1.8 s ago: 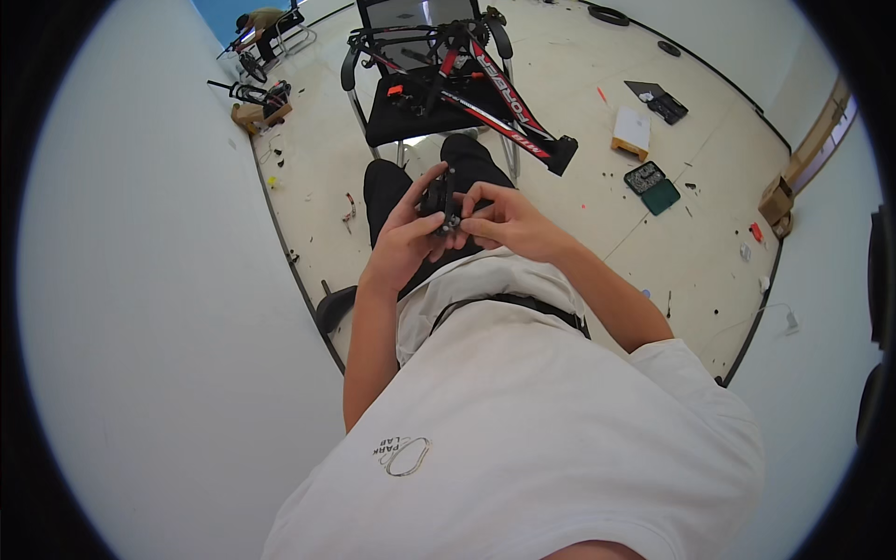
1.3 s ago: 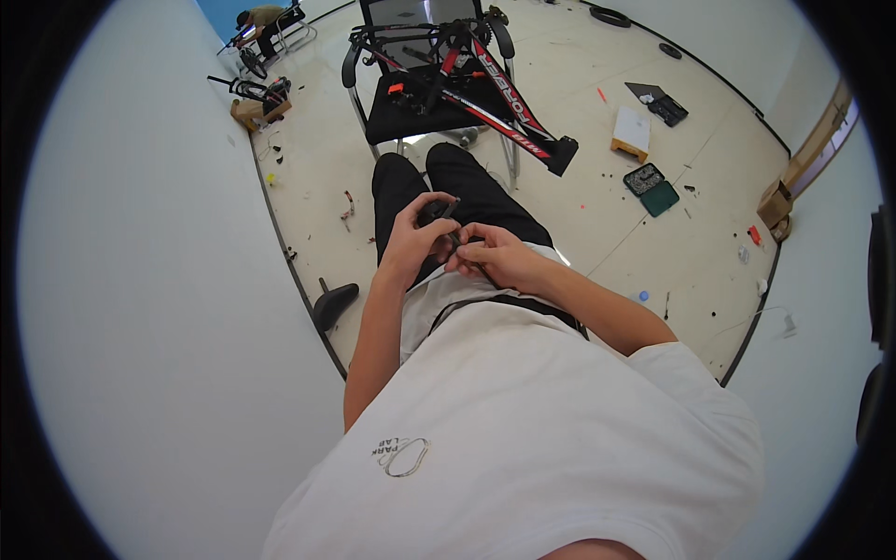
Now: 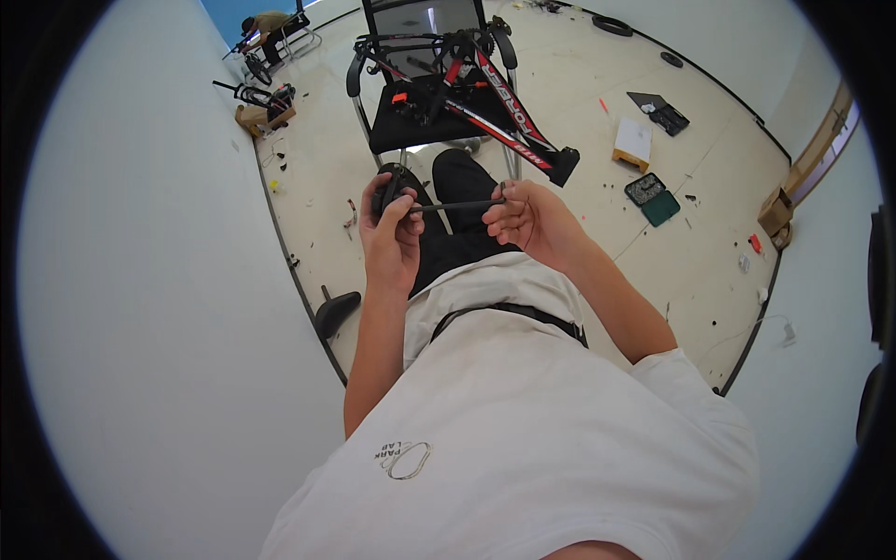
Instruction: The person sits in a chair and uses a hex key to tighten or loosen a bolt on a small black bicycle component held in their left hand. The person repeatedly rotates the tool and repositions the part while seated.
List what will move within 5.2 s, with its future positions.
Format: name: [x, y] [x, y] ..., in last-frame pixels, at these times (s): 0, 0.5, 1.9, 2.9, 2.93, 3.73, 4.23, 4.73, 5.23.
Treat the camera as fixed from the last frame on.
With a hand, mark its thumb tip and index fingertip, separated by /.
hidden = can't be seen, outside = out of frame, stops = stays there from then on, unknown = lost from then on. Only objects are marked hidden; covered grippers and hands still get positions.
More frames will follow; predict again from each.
L-shaped hex key: [462, 206] [450, 205] [451, 217] [449, 220] [450, 218] [452, 223] [462, 218] [452, 221] [449, 217]
right hand: [509, 190]/[493, 196] [490, 204]/[481, 184] [498, 211]/[489, 198] [499, 218]/[484, 218] [499, 216]/[482, 215] [482, 212]/[471, 218] [505, 198]/[481, 214] [486, 220]/[467, 251] [494, 243]/[483, 219]

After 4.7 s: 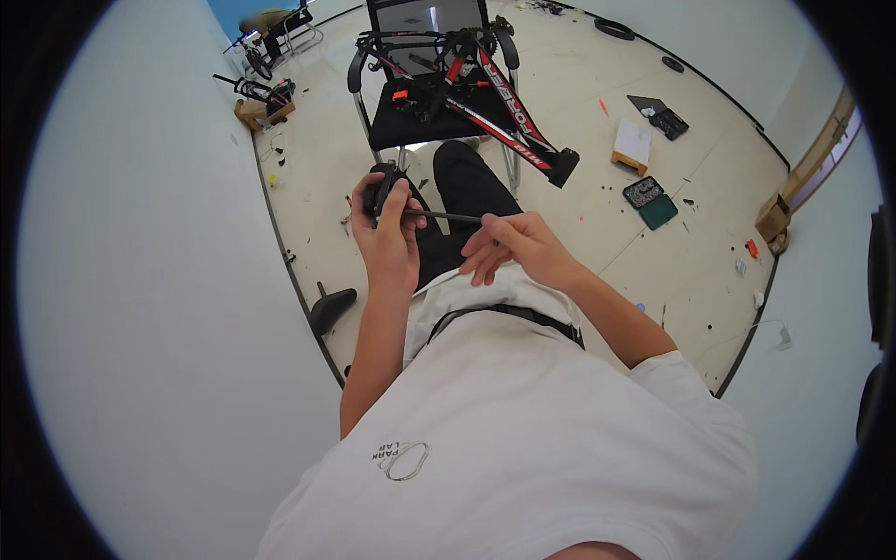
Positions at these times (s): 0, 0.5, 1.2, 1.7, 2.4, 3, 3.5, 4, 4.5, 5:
right hand: [489, 217]/[469, 248] [498, 240]/[487, 216] [488, 237]/[484, 232] [498, 218]/[497, 219] [498, 236]/[488, 224] [489, 231]/[487, 235] [486, 229]/[477, 259] [508, 203]/[510, 231] [488, 213]/[491, 259] [482, 244]/[475, 219]

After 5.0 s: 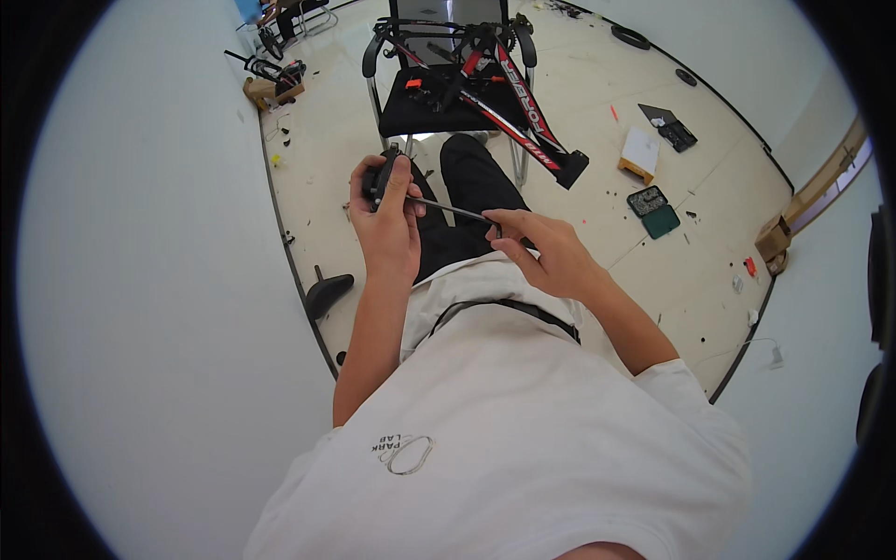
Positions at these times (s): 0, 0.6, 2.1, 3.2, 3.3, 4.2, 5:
black bicycle brake caliper: [381, 179] [405, 172] [416, 177] [414, 204] [417, 207] [426, 215] [480, 255]
L-shaped hex key: [456, 210] [465, 185] [501, 257] [493, 240] [494, 242] [484, 241] [511, 242]
left hand: [398, 161]/[387, 156] [382, 161]/[402, 148] [423, 204]/[402, 143] [426, 226]/[408, 181] [428, 225]/[416, 186] [426, 176]/[435, 207] [499, 289]/[480, 272]
right hand: [498, 240]/[493, 214] [510, 207]/[509, 188] [476, 194]/[453, 198] [480, 209]/[474, 232] [478, 209]/[474, 233] [463, 230]/[465, 236] [514, 217]/[512, 215]

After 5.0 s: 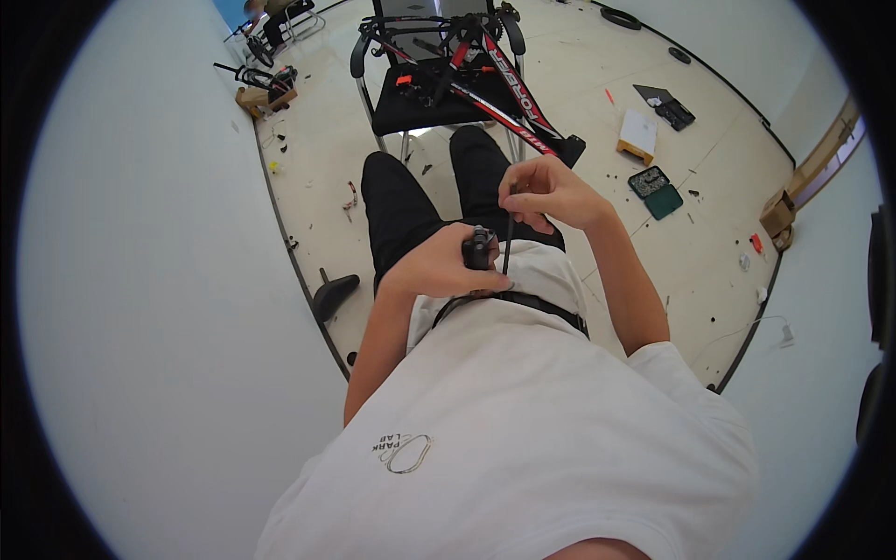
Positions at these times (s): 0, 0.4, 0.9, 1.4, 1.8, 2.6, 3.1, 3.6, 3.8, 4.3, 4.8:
black bicycle brake caliper: [479, 251] [388, 201] [459, 225] [457, 231] [412, 210] [433, 214] [446, 229] [418, 203] stops
L-shaped hex key: [508, 235] [455, 196] [488, 211] [479, 198] [465, 212] [482, 232] [470, 210] [444, 168] [421, 154] [452, 182] [441, 174]
left hand: [500, 283]/[480, 267] [409, 187]/[397, 189] [491, 244]/[476, 231] [487, 257]/[470, 236] [445, 223]/[426, 212] [461, 223]/[447, 213] [476, 238]/[463, 220] [445, 201]/[433, 199] [441, 197]/[438, 195] [438, 193]/[431, 196] [450, 201]/[433, 201]
right hand: [510, 211]/[507, 208] [492, 221]/[490, 216] [468, 190]/[452, 150] [452, 172]/[447, 114] [464, 215]/[452, 141] [453, 235]/[427, 126] [434, 212]/[420, 112] [421, 169]/[415, 113] [382, 160]/[383, 102] [440, 186]/[427, 150] [507, 203]/[437, 197]

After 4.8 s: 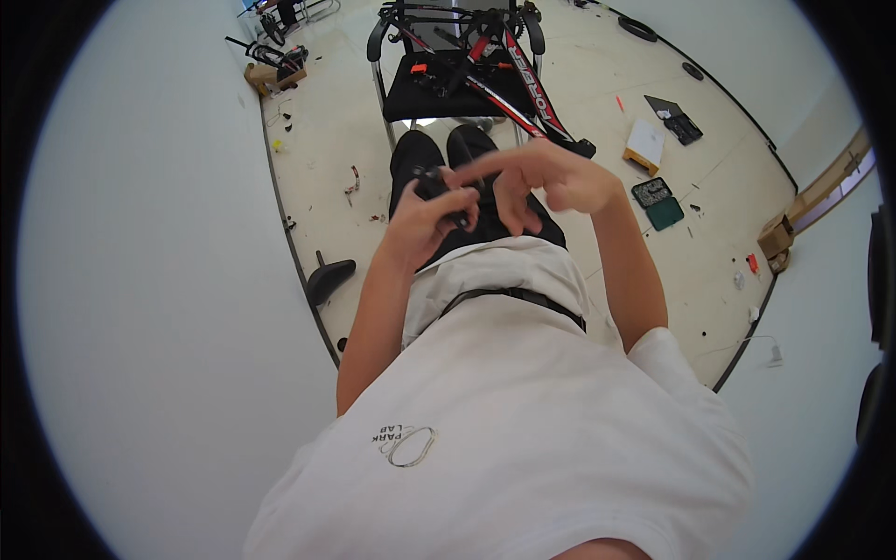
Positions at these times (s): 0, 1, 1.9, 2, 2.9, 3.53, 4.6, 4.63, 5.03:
black bicycle brake caliper: [438, 192] [430, 209] [429, 205] [421, 204] [419, 214] [417, 236] [471, 244] [472, 243] [435, 217]
L-shaped hex key: [473, 165] [464, 242] hidden hidden [487, 243] [498, 248] [516, 253] [516, 252] [497, 242]
left hand: [471, 194]/[453, 192] [455, 212]/[442, 207] [438, 205]/[432, 202] [438, 205]/[431, 200] [433, 206]/[440, 208] [452, 223]/[440, 225] [475, 239]/[469, 233] [475, 238]/[470, 231] [470, 224]/[457, 221]
right hand: [542, 202]/[464, 188] [461, 253]/[468, 253] [471, 197]/[466, 207] [473, 178]/[465, 188] [479, 208]/[499, 239] [484, 210]/[511, 240] [488, 222]/[493, 251] stops

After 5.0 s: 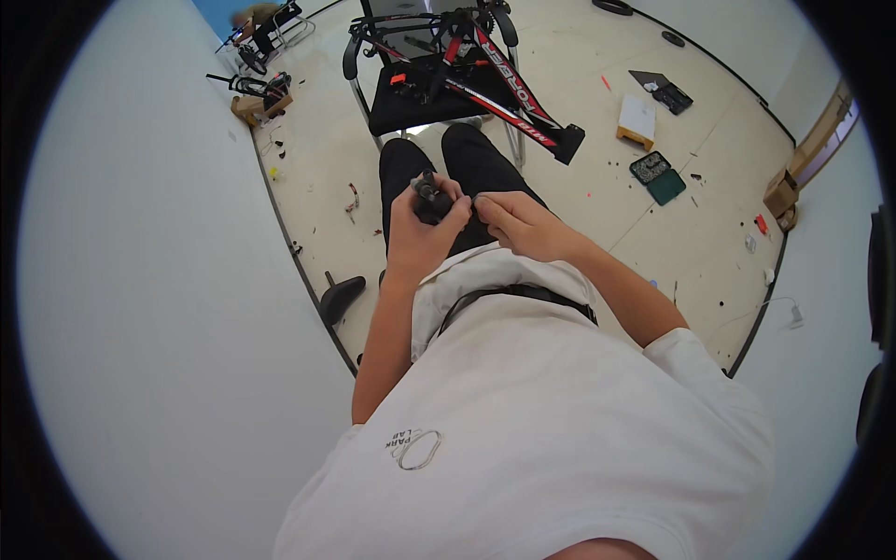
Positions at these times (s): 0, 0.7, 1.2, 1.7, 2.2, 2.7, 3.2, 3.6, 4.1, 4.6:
black bicycle brake caliper: [431, 199] [454, 231] [387, 200] [426, 203] [409, 200] [417, 209] [433, 210] [457, 216] [444, 205] [424, 203]
L-shaped hex key: [497, 220] [504, 226] [451, 191] [430, 161] [455, 181] [465, 195] [463, 180] [462, 169] [442, 154] [477, 196]
left hand: [468, 203]/[453, 201] [491, 258]/[483, 249] [403, 182]/[406, 182] [440, 191]/[448, 185] [421, 185]/[424, 180] [427, 193]/[429, 199] [444, 199]/[442, 200] [472, 208]/[468, 210] [458, 194]/[456, 201] [430, 185]/[434, 188]
right hand: [480, 203]/[488, 228] [496, 189]/[503, 202] [482, 221]/[480, 216] [441, 161]/[423, 162] [482, 170]/[460, 197] [487, 157]/[446, 198] [481, 121]/[430, 191] [471, 95]/[425, 162] [449, 92]/[414, 155] [488, 160]/[462, 223]

